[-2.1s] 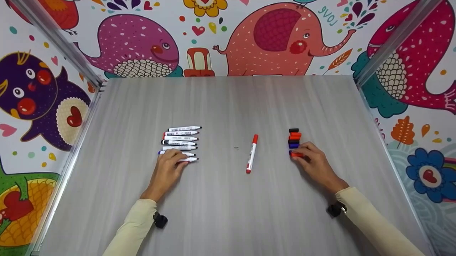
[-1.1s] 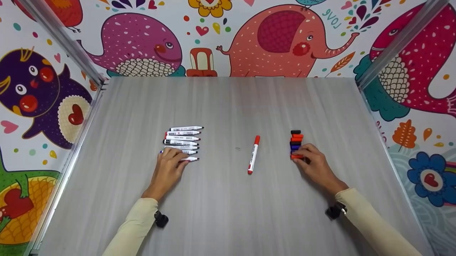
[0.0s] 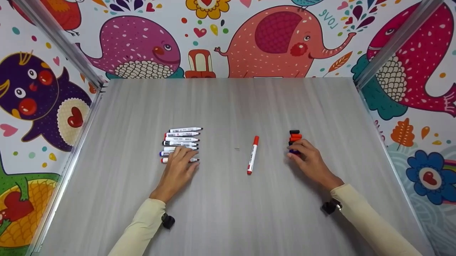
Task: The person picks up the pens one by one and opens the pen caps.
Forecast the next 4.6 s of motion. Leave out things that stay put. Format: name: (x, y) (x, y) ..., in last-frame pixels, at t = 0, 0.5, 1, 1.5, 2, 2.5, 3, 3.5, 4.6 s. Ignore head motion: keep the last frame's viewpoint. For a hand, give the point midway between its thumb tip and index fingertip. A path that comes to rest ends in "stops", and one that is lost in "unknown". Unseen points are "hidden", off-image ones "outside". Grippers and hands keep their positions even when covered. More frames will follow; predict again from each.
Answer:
left hand: (198, 161) (209, 162) (220, 164) (229, 165) (240, 166) (245, 168) (250, 169) (251, 170) (252, 175)
right hand: (288, 156) (280, 155) (273, 154) (266, 151) (260, 149) (258, 148) (256, 146) (255, 146) (251, 148)

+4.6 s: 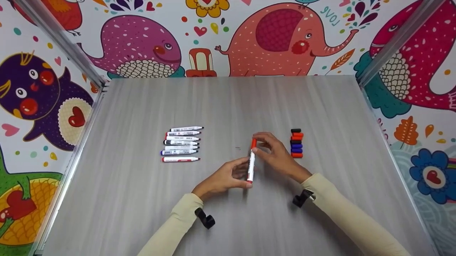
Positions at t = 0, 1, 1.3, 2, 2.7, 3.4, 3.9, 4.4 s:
white marker with red end: (252, 166) (242, 169) (241, 168) (234, 167) stops
red marker cap: (254, 144) (255, 151) (256, 155) (255, 163) stops
left hand: (252, 174) (247, 174) (245, 175) (242, 171) (243, 170) stops
right hand: (251, 147) (250, 156) (249, 160) (248, 169) (247, 171) stops

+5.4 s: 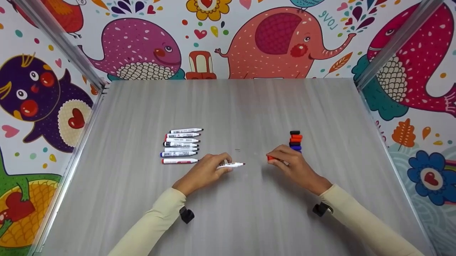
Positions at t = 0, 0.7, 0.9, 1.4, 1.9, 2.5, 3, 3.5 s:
white marker with red end: (224, 166) (213, 163) (209, 164) (201, 166) (191, 167) (184, 167) stops
red marker cap: (272, 158) (281, 158) (284, 158) (289, 160) (293, 160) stops
left hand: (232, 171) (221, 168) (216, 168) (207, 170) (199, 169) (191, 170) stops
right hand: (268, 165) (277, 163) (280, 163) (286, 166) (290, 165) (295, 165) stops

